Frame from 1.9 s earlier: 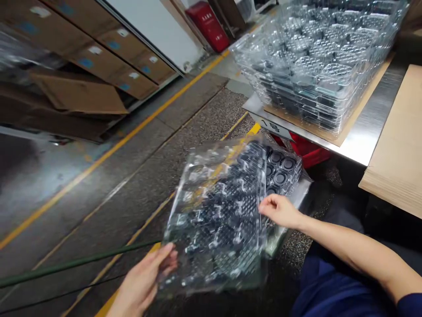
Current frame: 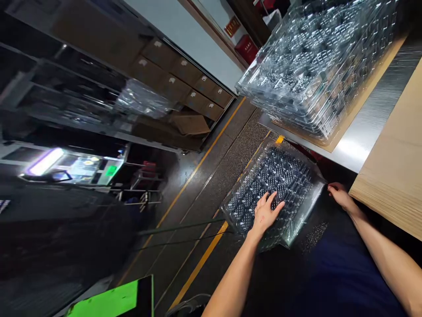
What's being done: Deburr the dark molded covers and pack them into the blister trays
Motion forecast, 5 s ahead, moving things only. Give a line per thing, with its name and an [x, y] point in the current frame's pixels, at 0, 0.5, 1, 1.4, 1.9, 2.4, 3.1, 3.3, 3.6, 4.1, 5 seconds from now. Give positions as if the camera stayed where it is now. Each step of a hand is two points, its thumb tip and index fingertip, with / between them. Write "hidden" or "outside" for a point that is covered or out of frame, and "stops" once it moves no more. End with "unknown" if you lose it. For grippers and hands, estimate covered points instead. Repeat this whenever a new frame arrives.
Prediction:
clear plastic blister tray: [272, 192] [285, 168] [285, 168] [285, 168] [285, 168] [285, 168] [285, 168] [285, 168] [285, 168] [285, 168] hidden

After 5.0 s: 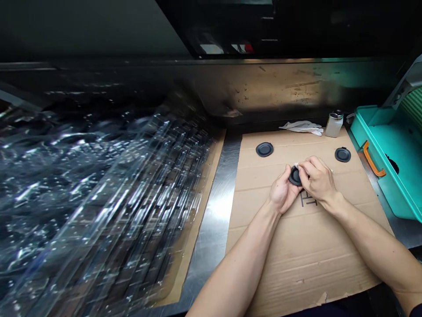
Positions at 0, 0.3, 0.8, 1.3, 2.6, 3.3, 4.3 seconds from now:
cream half-round sponge: [324, 172] [324, 172] [324, 172] [324, 172] [289, 177] [300, 169] hidden
small white cloth: [297, 166] [298, 169] [298, 167] [292, 180] [301, 208] [301, 208] [311, 176]
left hand: [290, 164]/[302, 165] [293, 165]/[305, 167] [288, 166]/[301, 165] [282, 165]/[296, 162] [283, 164]/[297, 156] [284, 165]/[297, 159] [279, 158]/[305, 167]
right hand: [302, 168]/[298, 170] [303, 170]/[298, 171] [299, 173]/[295, 176] [294, 182]/[295, 186] [290, 171]/[299, 163] [300, 169]/[307, 163] [306, 171]/[303, 169]

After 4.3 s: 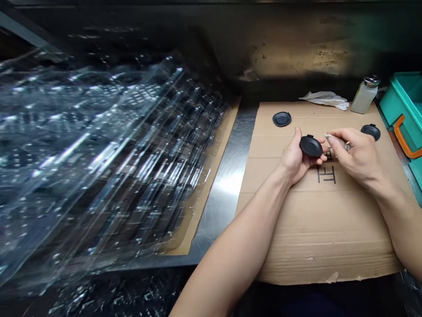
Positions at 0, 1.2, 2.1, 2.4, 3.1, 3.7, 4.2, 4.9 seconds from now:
round black molded cover: [311, 146] [322, 158] [324, 158] [310, 147] [315, 144] [315, 144] [300, 148] [286, 119]
cream half-round sponge: hidden [335, 138] hidden hidden [338, 142] [338, 142] [340, 145] [333, 148]
small white cloth: [336, 144] [328, 148] [325, 145] [339, 141] [360, 170] [366, 185] stops
left hand: [298, 125]/[325, 139] [318, 128]/[334, 159] [320, 130]/[333, 160] [300, 133]/[327, 145] [335, 142]/[314, 122] [332, 142]/[318, 129] [311, 154]/[299, 136] [298, 124]/[283, 104]
right hand: [329, 139]/[325, 138] [327, 148]/[327, 152] [327, 147]/[326, 154] [336, 139]/[333, 143] [344, 137]/[344, 141] [335, 148]/[334, 137] [331, 149]/[334, 140] [329, 151]/[330, 142]

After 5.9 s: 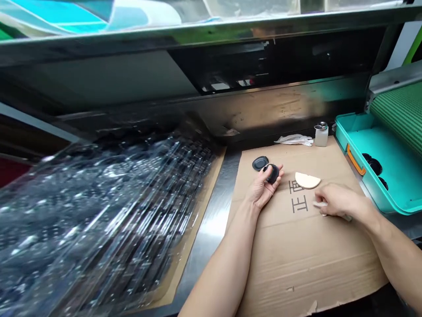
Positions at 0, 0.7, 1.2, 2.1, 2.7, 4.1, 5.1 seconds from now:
round black molded cover: [271, 173] [282, 175] [280, 177] [278, 175] [280, 179] stops
small white cloth: [322, 205] [325, 123] [324, 127] [276, 173] [284, 171] stops
left hand: [272, 168]/[275, 166] [277, 170]/[289, 164] [277, 169]/[287, 163] [275, 167]/[284, 163] [279, 170]/[286, 166] [276, 170]/[284, 168] [279, 169]/[289, 166]
right hand: [321, 206]/[323, 203] [326, 125]/[324, 126] [327, 127]/[326, 128] [283, 175]/[283, 176] [289, 174]/[290, 177] [289, 177]/[288, 180] [281, 186]/[278, 189]

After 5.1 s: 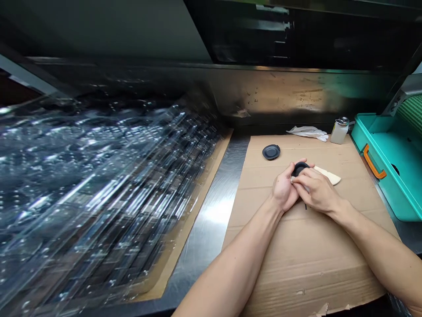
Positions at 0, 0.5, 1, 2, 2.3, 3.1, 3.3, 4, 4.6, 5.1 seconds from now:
round black molded cover: [300, 170] [301, 172] [300, 171] [297, 169] [299, 170] [298, 170] [300, 172] [287, 164] [295, 165] [301, 166]
cream half-round sponge: [329, 176] [329, 176] [329, 176] [329, 176] [329, 176] [329, 176] [324, 175] [313, 173] [294, 161] [307, 157]
small white cloth: [302, 163] [302, 163] [308, 168] [303, 168] [298, 172] [302, 171] [318, 154] [331, 169] [344, 183] [344, 183]
left hand: [295, 161]/[306, 159] [296, 161]/[309, 162] [291, 161]/[303, 160] [288, 159]/[300, 158] [292, 161]/[303, 160] [292, 161]/[304, 160] [292, 160]/[305, 160] [277, 156]/[290, 152] [288, 158]/[299, 153] [289, 159]/[299, 155]
right hand: [296, 179]/[292, 182] [305, 167]/[301, 169] [311, 171]/[309, 174] [303, 176]/[300, 178] [302, 173]/[298, 176] [302, 174]/[299, 176] [319, 157]/[316, 159] [316, 175]/[319, 167] [294, 175]/[290, 166] [308, 164]/[307, 157]

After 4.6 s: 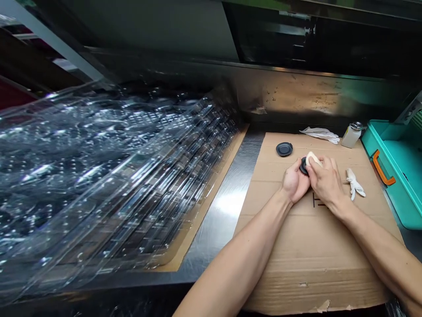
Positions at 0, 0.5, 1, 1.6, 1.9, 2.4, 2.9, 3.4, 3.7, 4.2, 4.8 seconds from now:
round black molded cover: [306, 166] [311, 166] [304, 179] [310, 175] [313, 167] [303, 167] [309, 170] [312, 173] [312, 174] [305, 169] [304, 167]
cream half-round sponge: [313, 159] [322, 158] [331, 160] [330, 167] [329, 170] [332, 159] [316, 174] [322, 173] [319, 169] [333, 165] [329, 170]
left hand: [300, 158]/[311, 154] [301, 159]/[311, 156] [292, 155]/[310, 157] [295, 152]/[315, 156] [305, 159]/[314, 151] [294, 155]/[311, 155] [302, 158]/[316, 160] [307, 162]/[320, 163] [306, 162]/[318, 161] [296, 160]/[313, 161] [295, 159]/[312, 161]
right hand: [305, 174]/[302, 165] [319, 166]/[317, 159] [328, 162]/[329, 154] [304, 186]/[308, 163] [313, 175]/[323, 155] [329, 164]/[329, 164] [314, 171]/[314, 171] [318, 170]/[319, 172] [319, 168]/[320, 167] [333, 160]/[336, 161] [327, 166]/[330, 164]

